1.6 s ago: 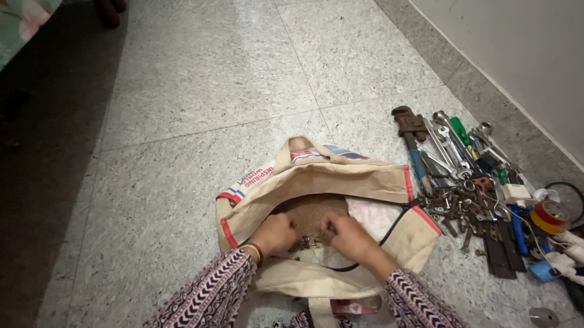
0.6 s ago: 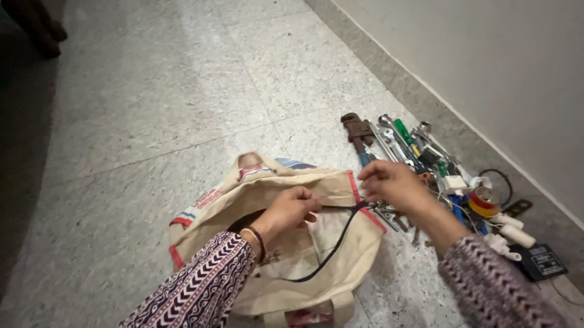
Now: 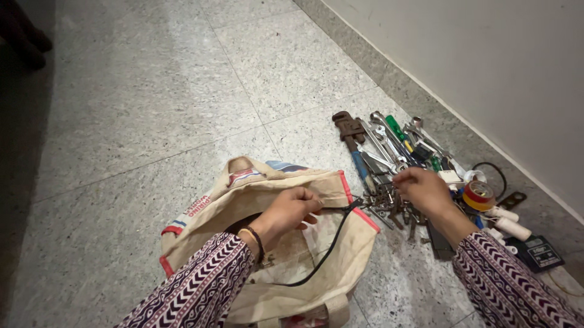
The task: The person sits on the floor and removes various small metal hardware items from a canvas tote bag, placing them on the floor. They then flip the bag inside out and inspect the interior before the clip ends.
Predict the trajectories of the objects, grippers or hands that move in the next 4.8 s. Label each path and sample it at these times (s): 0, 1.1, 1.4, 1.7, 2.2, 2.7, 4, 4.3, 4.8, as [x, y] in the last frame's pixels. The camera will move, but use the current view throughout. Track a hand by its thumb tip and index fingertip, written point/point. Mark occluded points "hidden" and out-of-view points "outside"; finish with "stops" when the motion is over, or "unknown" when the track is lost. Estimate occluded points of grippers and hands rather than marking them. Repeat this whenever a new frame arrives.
beige canvas tote bag with red trim: [269, 244] [269, 244] [269, 244] [269, 244] [269, 244] [268, 245] [259, 252] [266, 251] [268, 248]
pinch of small metal screws: [397, 185] [367, 183] [398, 181] hidden hidden hidden hidden hidden hidden
left hand: [319, 203]/[318, 207] [316, 194]/[316, 189] [287, 210]/[287, 205] [244, 256]/[240, 252] [247, 292]/[236, 279] [251, 307]/[236, 255] [217, 285]/[207, 245] [216, 268]/[220, 255] [245, 269]/[244, 255]
right hand: [399, 185]/[393, 180] [369, 185]/[371, 179] [397, 184]/[402, 173] [355, 185]/[352, 176] [273, 280]/[273, 238] [274, 300]/[276, 234] [287, 290]/[287, 234] [289, 283]/[281, 242] [281, 255]/[277, 245]

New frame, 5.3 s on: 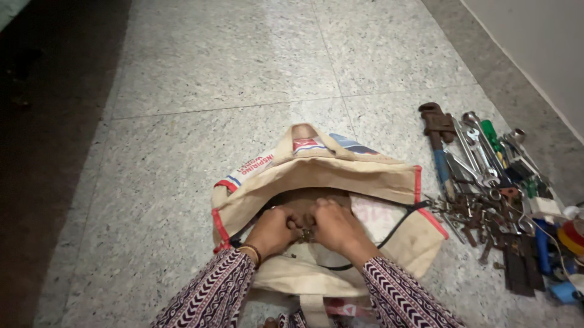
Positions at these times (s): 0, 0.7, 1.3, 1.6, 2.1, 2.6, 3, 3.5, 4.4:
few small metal screws and nuts: [307, 233] [348, 196] hidden hidden hidden hidden hidden hidden hidden
handful of small screws and bolts: hidden [311, 233] [311, 233] [311, 233] [314, 232] [312, 231] [313, 232] [311, 232] [329, 221]
left hand: [299, 233]/[298, 225] [299, 231]/[298, 224] [382, 189]/[381, 185] [348, 196]/[344, 199] [306, 234]/[303, 224] [310, 232]/[299, 222] [308, 229]/[298, 220] [304, 222]/[294, 213] [308, 205]/[313, 216]
right hand: [317, 227]/[314, 222] [350, 204]/[339, 193] [440, 183]/[435, 175] [436, 184]/[433, 171] [325, 241]/[320, 233] [324, 239]/[317, 231] [323, 239]/[320, 228] [325, 235]/[313, 219] [331, 225]/[330, 221]

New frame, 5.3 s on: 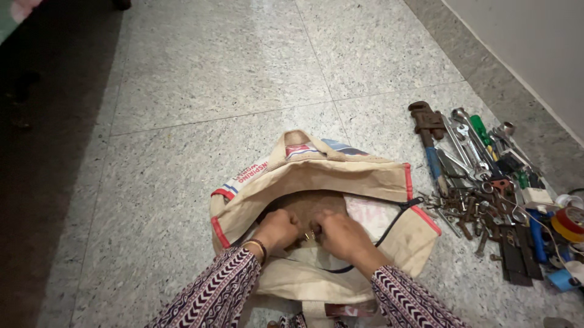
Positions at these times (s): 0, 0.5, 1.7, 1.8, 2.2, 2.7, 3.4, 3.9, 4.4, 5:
handful of small screws and bolts: [309, 235] [330, 219] [506, 183] [506, 185] [503, 183] hidden hidden hidden hidden hidden
left hand: [299, 230]/[295, 232] [301, 182]/[320, 207] [539, 135]/[531, 178] [541, 134]/[530, 174] [540, 135]/[531, 177] [490, 139]/[466, 166] [285, 227]/[277, 222] [275, 233]/[271, 230] [271, 240]/[270, 233] [272, 246]/[269, 235]
right hand: [322, 235]/[319, 230] [343, 197]/[334, 209] [510, 165]/[490, 172] [512, 167]/[493, 171] [514, 164]/[496, 167] [450, 160]/[437, 160] [319, 233]/[316, 225] [316, 235]/[312, 223] [322, 233]/[315, 221] [329, 222]/[327, 220]

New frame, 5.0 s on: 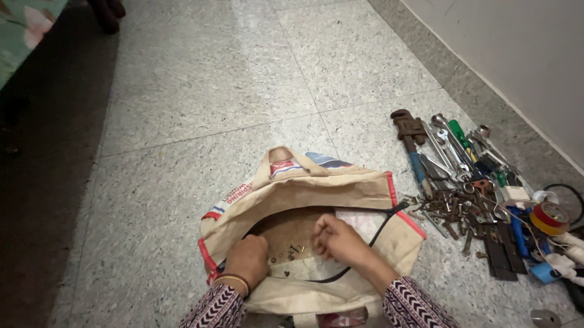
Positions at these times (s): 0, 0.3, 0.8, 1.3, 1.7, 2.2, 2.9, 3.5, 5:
handful of small screws and washers: [295, 251] [285, 256] [289, 253] [293, 251] [293, 251] [290, 253] [290, 255] [311, 222] [290, 252]
left hand: [263, 265]/[259, 254] [259, 253]/[258, 252] [263, 254]/[261, 256] [267, 242]/[263, 244] [273, 234]/[273, 249] [272, 255]/[265, 252] [268, 256]/[263, 255] [267, 256]/[262, 255] [284, 239]/[288, 243]
right hand: [319, 237]/[317, 235] [288, 264]/[289, 258] [295, 271]/[290, 265] [315, 229]/[311, 228] [305, 239]/[304, 238] [298, 251]/[289, 241] [299, 255]/[291, 241] [316, 211]/[313, 210] [302, 246]/[302, 246]

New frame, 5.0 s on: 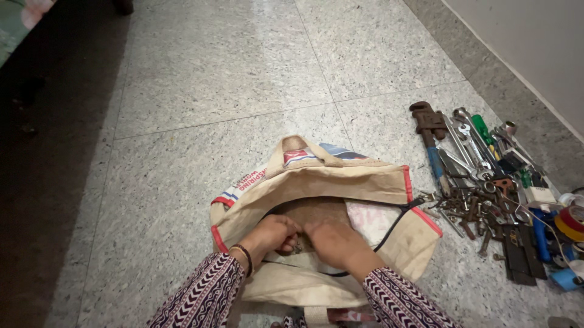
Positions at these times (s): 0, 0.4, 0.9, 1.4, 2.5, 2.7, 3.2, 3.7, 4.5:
beige canvas tote bag with red trim: [324, 230] [324, 230] [324, 230] [324, 230] [324, 230] [324, 230] [324, 230] [324, 230] [301, 213]
handful of small screws and washers: [300, 241] [302, 239] [303, 239] [303, 238] [356, 198] [409, 182] [491, 179] [492, 182] [493, 188]
left hand: [295, 227]/[299, 231] [295, 230]/[299, 233] [295, 233]/[297, 232] [294, 237]/[297, 231] [350, 196]/[352, 204] [400, 176]/[405, 179] [482, 186]/[484, 184] [462, 187]/[467, 179] [392, 221]/[386, 205]
right hand: [314, 235]/[314, 235] [317, 233]/[316, 231] [317, 231]/[318, 237] [314, 231]/[313, 231] [365, 202]/[361, 200] [425, 188]/[418, 182] [500, 185]/[492, 180] [511, 188]/[496, 179] [505, 197]/[493, 189]

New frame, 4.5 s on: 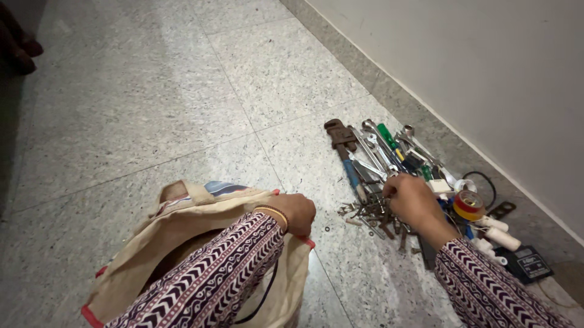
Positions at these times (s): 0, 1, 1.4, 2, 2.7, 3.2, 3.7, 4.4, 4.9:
beige canvas tote bag with red trim: [203, 260] [208, 265] [210, 266] [209, 269] [235, 268] [241, 267] stops
left hand: [307, 243]/[302, 227] [300, 214]/[302, 211] [290, 204]/[294, 188] [243, 202]/[243, 200] [206, 288]/[205, 273] [209, 313]/[203, 280] [208, 316]/[203, 283] [204, 301]/[203, 293] [204, 292]/[203, 294]
right hand: [397, 200]/[387, 195] [351, 246]/[345, 230] [352, 248]/[347, 234] [262, 249]/[258, 238] [251, 287]/[258, 281] [225, 286]/[220, 279] [226, 284]/[226, 280] [230, 283]/[225, 278] [229, 280]/[225, 275]

